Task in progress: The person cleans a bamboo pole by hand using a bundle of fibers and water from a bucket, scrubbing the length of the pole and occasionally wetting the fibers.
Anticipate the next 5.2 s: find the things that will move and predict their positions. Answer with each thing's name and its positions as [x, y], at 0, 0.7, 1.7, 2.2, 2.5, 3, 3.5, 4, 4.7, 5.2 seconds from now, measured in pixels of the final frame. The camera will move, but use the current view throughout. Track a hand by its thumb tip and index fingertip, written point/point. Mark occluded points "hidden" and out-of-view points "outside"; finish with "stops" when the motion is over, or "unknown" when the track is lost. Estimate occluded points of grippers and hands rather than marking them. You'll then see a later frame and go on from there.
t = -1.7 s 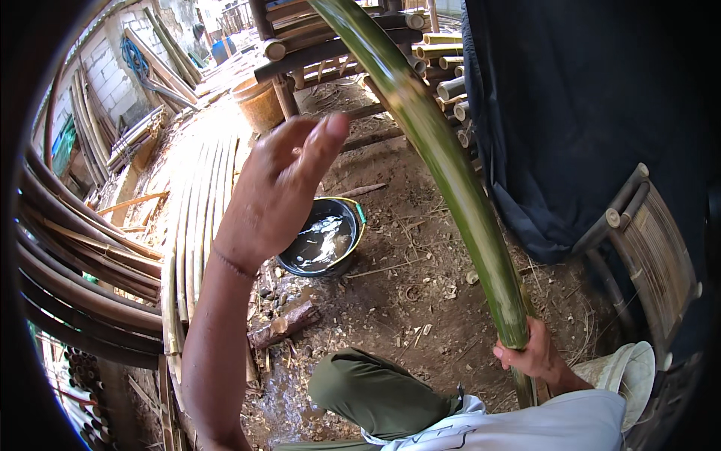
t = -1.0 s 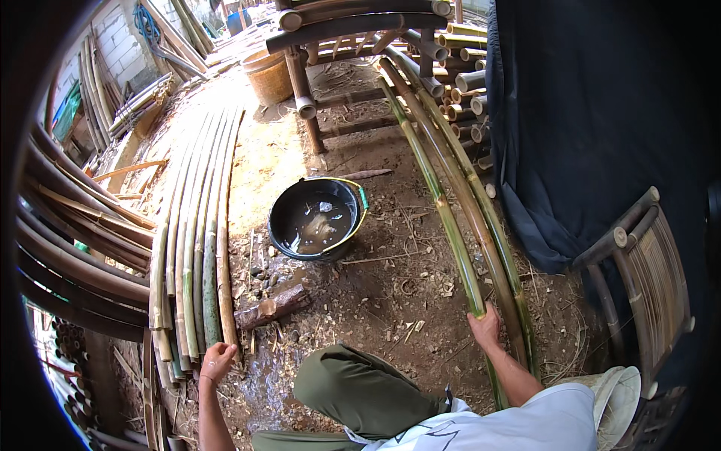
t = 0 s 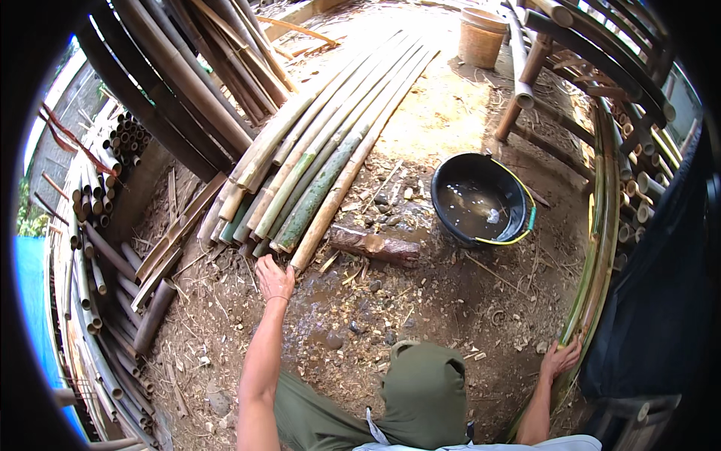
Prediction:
pale green and cream bamboo pole: [321, 144] [348, 139] [343, 272] [299, 347] [297, 381] [314, 357] [340, 336] [323, 343] [312, 357] [311, 357]
bundle of scrubbing fibers: [482, 207] [482, 207] hidden hidden hidden hidden hidden [433, 221] [356, 272] [387, 215]
left hand: [289, 267]/[268, 254] [299, 249]/[290, 233] [259, 446]/[247, 436] [269, 424]/[253, 415] [269, 448]/[254, 442] [318, 399]/[297, 382] outside/[263, 446] [312, 408]/[298, 388] [310, 411]/[301, 405] [313, 400]/[298, 393]
right hand: [558, 344]/[577, 335] [543, 289]/[562, 271] [468, 222]/[466, 223] [497, 203]/[491, 207] [487, 190]/[481, 185] [472, 204]/[469, 197] [477, 225]/[482, 217] [438, 195]/[434, 186] [356, 276]/[357, 277] [386, 213]/[386, 207]

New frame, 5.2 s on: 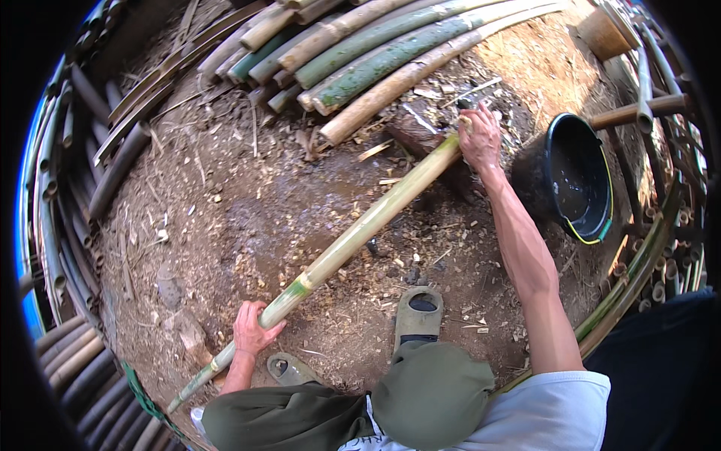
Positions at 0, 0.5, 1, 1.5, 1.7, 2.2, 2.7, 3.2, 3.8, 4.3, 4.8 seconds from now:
pale green and cream bamboo pole: [304, 284] [305, 283] [300, 292] [318, 271] [319, 276] [308, 280] [325, 270] [317, 279] [313, 277] [339, 258] [317, 278]
bundle of scrubbing fibers: [478, 126] [286, 297] [318, 270] [441, 163] [483, 147] [305, 280] [361, 229] [478, 128] [589, 171] [584, 177] [291, 294]
left hand: [281, 321]/[265, 308] [283, 319]/[269, 307] [286, 324]/[280, 312] [281, 317]/[269, 301] [283, 322]/[273, 306] [285, 320]/[286, 305] [294, 312]/[285, 299] [287, 325]/[282, 313] [254, 351]/[242, 331] [287, 323]/[271, 297] [285, 322]/[272, 311]
right hand: [460, 121]/[463, 114] [283, 319]/[276, 300] [303, 277]/[306, 271] [430, 162]/[431, 156] [473, 116]/[474, 111] [292, 290]/[292, 277] [340, 232]/[344, 226] [468, 108]/[471, 106] [598, 129]/[599, 128] [600, 166]/[582, 165] [296, 302]/[283, 280]

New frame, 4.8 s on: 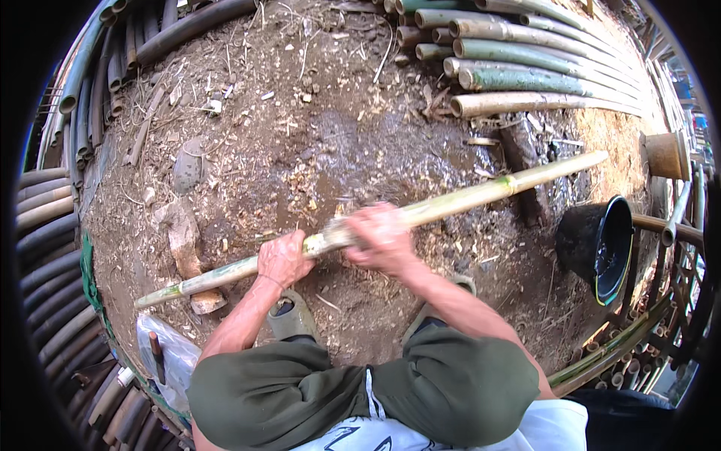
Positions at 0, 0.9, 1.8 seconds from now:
bundle of scrubbing fibers: [347, 231] [509, 178] [310, 245]
left hand: [309, 260]/[301, 242] [297, 269]/[289, 257] [296, 262]/[290, 253]
right hand: [346, 242]/[348, 212] [504, 176]/[509, 170] [325, 255]/[312, 238]

